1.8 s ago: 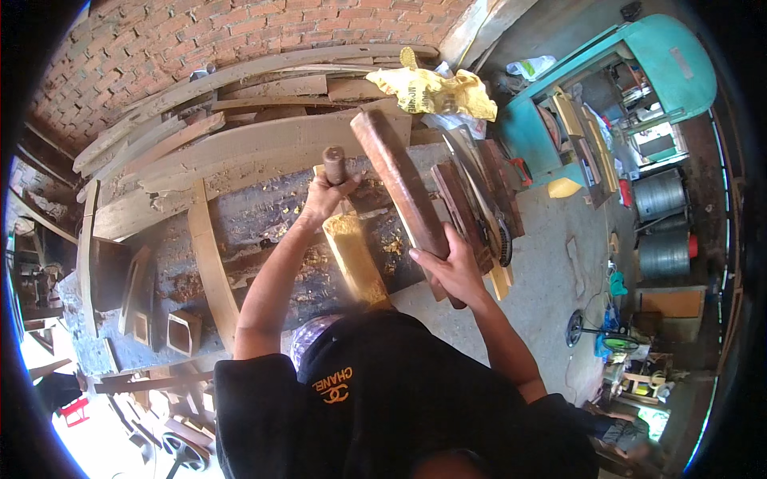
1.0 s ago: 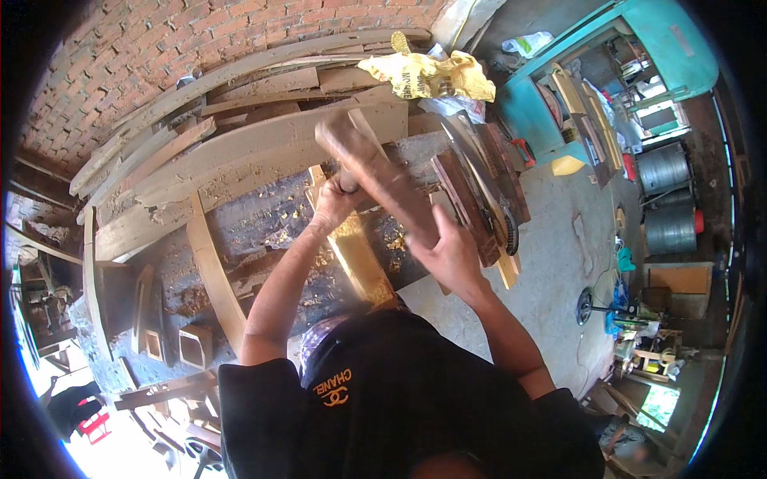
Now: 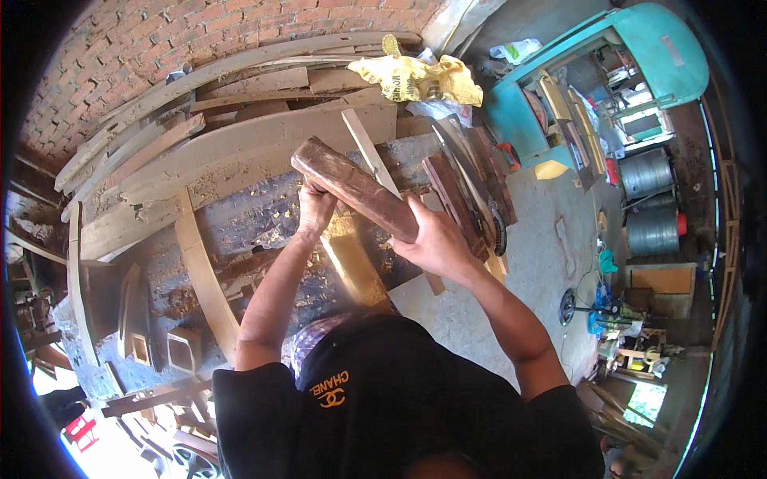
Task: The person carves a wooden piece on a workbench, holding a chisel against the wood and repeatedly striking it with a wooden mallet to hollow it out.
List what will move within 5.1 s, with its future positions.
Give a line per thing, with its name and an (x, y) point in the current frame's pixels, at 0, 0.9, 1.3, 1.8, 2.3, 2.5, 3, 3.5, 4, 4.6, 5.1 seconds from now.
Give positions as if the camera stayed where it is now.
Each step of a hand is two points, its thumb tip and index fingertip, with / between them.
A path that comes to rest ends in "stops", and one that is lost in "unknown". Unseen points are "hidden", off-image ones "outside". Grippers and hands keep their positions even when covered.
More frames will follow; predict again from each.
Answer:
chisel with round wooden handle: (318, 187) (326, 185) (313, 180) (319, 167) (322, 162) (307, 170) (314, 175) (313, 181) (320, 180) (316, 179) (327, 181)
long brown wooden mallet: (363, 194) (388, 133) (367, 166) (354, 109) (355, 123) (366, 160) (336, 132) (345, 171) (341, 150) (358, 176) (372, 156)
left hand: (343, 182)/(341, 179) (345, 188)/(337, 188) (335, 180)/(328, 181) (341, 171)/(332, 171) (340, 167)/(331, 164) (327, 171)/(322, 170) (334, 176)/(325, 172) (331, 181)/(321, 170) (338, 176)/(328, 169) (334, 177)/(326, 171) (348, 187)/(345, 178)
right hand: (388, 236)/(406, 204) (413, 212)/(429, 172) (394, 226)/(410, 183) (392, 177)/(407, 133) (383, 177)/(397, 143) (402, 209)/(404, 170) (377, 185)/(386, 144) (385, 215)/(392, 173) (380, 206)/(393, 165) (388, 229)/(396, 183) (400, 213)/(412, 178)

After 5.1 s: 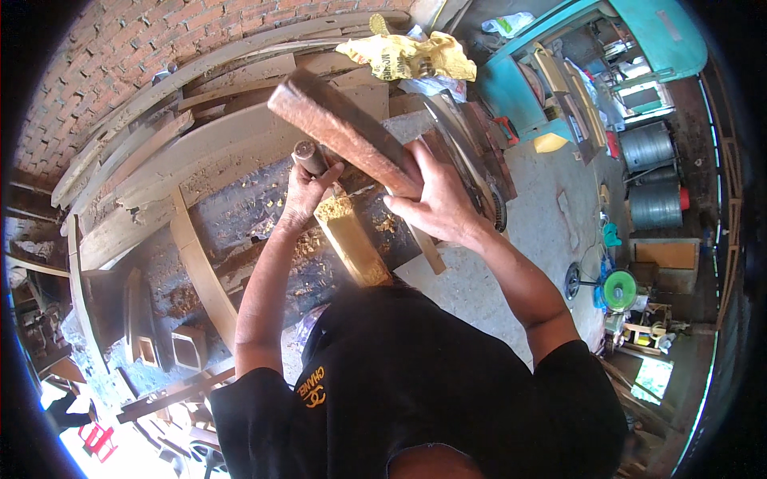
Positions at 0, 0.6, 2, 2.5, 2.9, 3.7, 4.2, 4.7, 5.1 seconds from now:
chisel with round wooden handle: (316, 166) (333, 168) (314, 151) (319, 140) (315, 150) (324, 143) (320, 148) (334, 152) (320, 154)
long brown wooden mallet: (356, 138) (349, 129) (344, 115) (353, 87) (372, 129) (377, 87) (380, 109) (389, 134) (388, 164)
left hand: (338, 171)/(334, 162) (355, 180)/(353, 166) (340, 160)/(333, 159) (343, 153)/(338, 150) (341, 156)/(332, 156) (352, 153)/(343, 153) (347, 155)/(341, 155) (361, 160)/(354, 157) (351, 157)/(342, 156)
right hand: (389, 195)/(399, 158) (402, 183)/(414, 151) (387, 159)/(393, 119) (381, 144)/(396, 97) (398, 179)/(408, 132) (399, 154)/(408, 111) (406, 165)/(415, 121) (420, 184)/(427, 141) (408, 207)/(422, 169)

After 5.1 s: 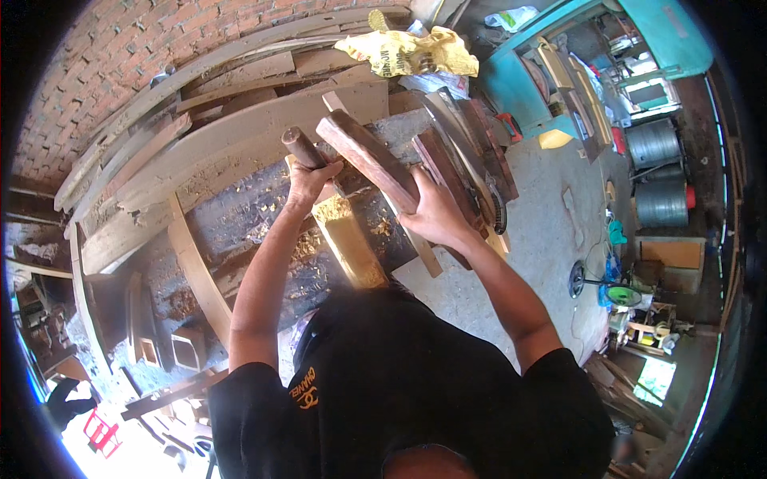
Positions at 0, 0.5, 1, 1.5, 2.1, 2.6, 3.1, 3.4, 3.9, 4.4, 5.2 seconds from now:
chisel with round wooden handle: (312, 158) (381, 249) (381, 251) (383, 235) (367, 212) (403, 274) (414, 310) (412, 306) (385, 309) (391, 327) (384, 333)
long brown wooden mallet: (379, 169) (421, 218) (478, 297) (430, 270) (450, 274) (452, 273) (452, 283) (448, 279) (382, 240) (395, 251) (452, 345)
left hand: (343, 161)/(334, 160) (388, 249)/(382, 238) (391, 245)/(381, 239) (385, 234)/(385, 224) (385, 213)/(372, 203) (409, 272)/(404, 260) (420, 301)/(417, 295) (418, 302)/(416, 295) (397, 303)/(387, 301) (404, 326)/(395, 323) (401, 329)/(389, 329)
right hand: (400, 213)/(414, 173) (415, 251)/(428, 231) (428, 297)/(438, 297) (416, 302)/(429, 288) (428, 304)/(442, 290) (438, 305)/(449, 288) (447, 311)/(454, 299) (439, 305)/(445, 294) (378, 249)/(394, 218) (390, 272)/(401, 255) (426, 362)/(437, 355)

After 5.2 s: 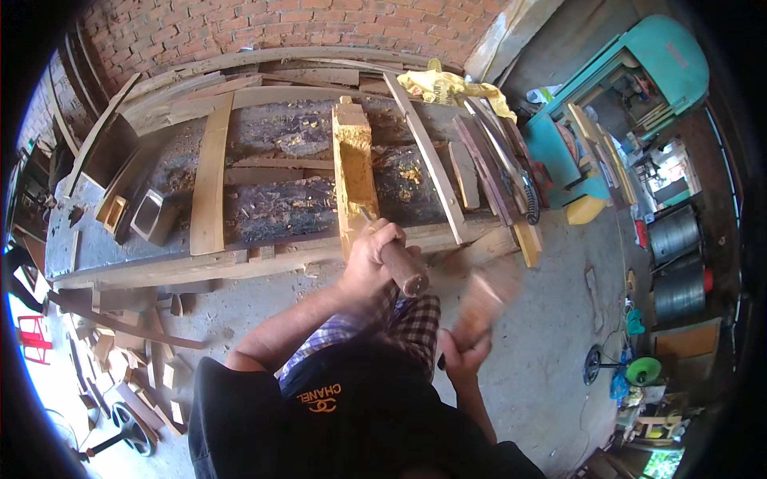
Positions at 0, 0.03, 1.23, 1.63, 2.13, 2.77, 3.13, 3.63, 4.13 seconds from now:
chisel with round wooden handle: (393, 255) (393, 256) (420, 254) (415, 251) (413, 256) (415, 265) stops
long brown wooden mallet: (478, 311) (500, 327) (544, 345) (547, 370) (458, 312) (468, 347) (450, 327) (505, 357) (463, 320)
left hand: (416, 258)/(401, 246) (416, 258)/(401, 247) (440, 257)/(429, 242) (434, 253)/(421, 238) (433, 258)/(420, 242) (434, 269)/(424, 252) (430, 270)/(422, 259) stops
right hand: (438, 336)/(454, 327) (441, 340)/(458, 331) (469, 343)/(500, 309) (461, 347)/(479, 324) (437, 334)/(460, 322) (432, 341)/(451, 334) (434, 341)/(452, 335) (433, 344)/(458, 327) (429, 340)/(458, 321)

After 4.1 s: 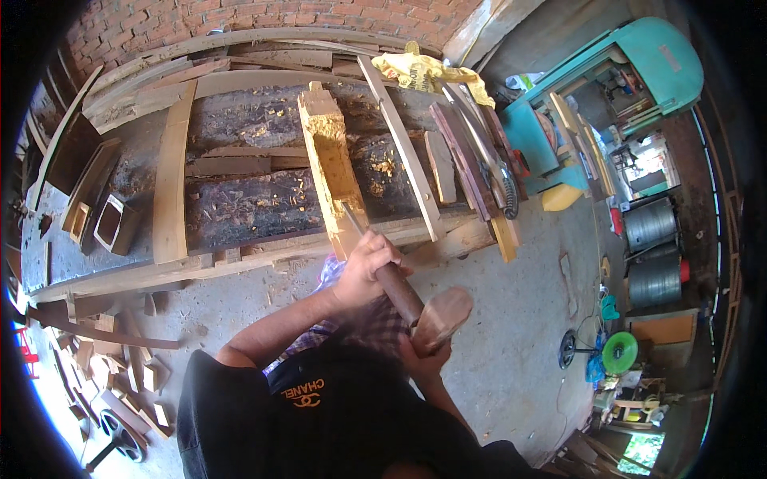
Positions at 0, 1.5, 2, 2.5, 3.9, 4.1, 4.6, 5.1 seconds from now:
chisel with round wooden handle: (386, 272) (381, 250) (388, 263) (385, 262) (382, 269) (381, 270) (377, 261) (375, 263)
long brown wooden mallet: (439, 322) (488, 379) (485, 343) (496, 363) (429, 330) (469, 387) (481, 344) (482, 340)
left hand: (405, 275)/(396, 263) (401, 253)/(392, 239) (410, 265)/(398, 251) (406, 264)/(396, 250) (402, 273)/(391, 258) (398, 271)/(388, 256) (394, 262)/(384, 249) unknown
right hand: (404, 342)/(434, 323) (420, 354)/(432, 343) (425, 352)/(462, 326) (422, 361)/(459, 334) (404, 349)/(417, 339) (397, 356)/(424, 332) (413, 354)/(436, 338) (416, 355)/(450, 331)

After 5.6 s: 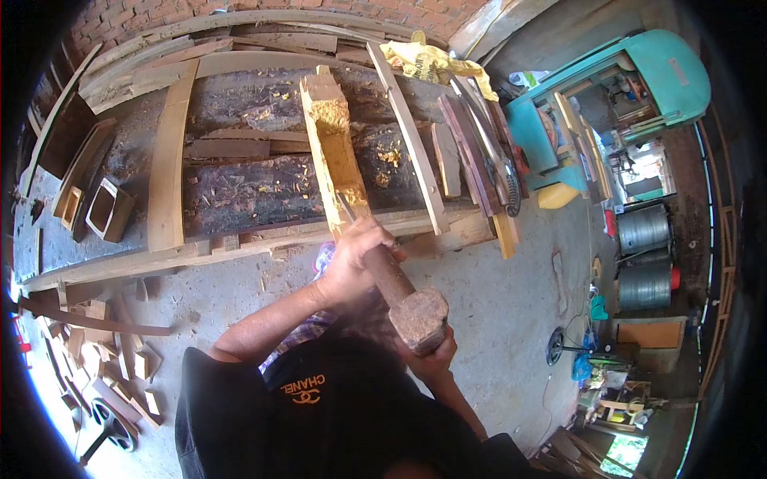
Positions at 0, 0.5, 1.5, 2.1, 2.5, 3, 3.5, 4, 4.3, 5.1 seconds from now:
chisel with round wooden handle: (379, 259) (379, 262) (371, 241) (381, 257) (379, 256) (375, 252) (379, 262) (376, 266) (378, 268) (382, 267)
long brown wooden mallet: (421, 322) (504, 395) (493, 348) (482, 333) (483, 333) (430, 313) (484, 398) (428, 323) (422, 324) (488, 358)
left hand: (399, 260)/(389, 246) (396, 264)/(388, 250) (390, 239)/(380, 228) (402, 254)/(390, 243) (400, 254)/(387, 243) (398, 251)/(385, 240) (398, 261)/(388, 250) (393, 269)/(387, 258) stops
right hand: (402, 350)/(433, 320) (414, 365)/(437, 339) (419, 343)/(439, 331) (420, 350)/(456, 324) (418, 351)/(453, 325) (404, 344)/(436, 319) (400, 361)/(422, 341) (396, 344)/(426, 318) (393, 353)/(421, 325) (409, 355)/(425, 338)

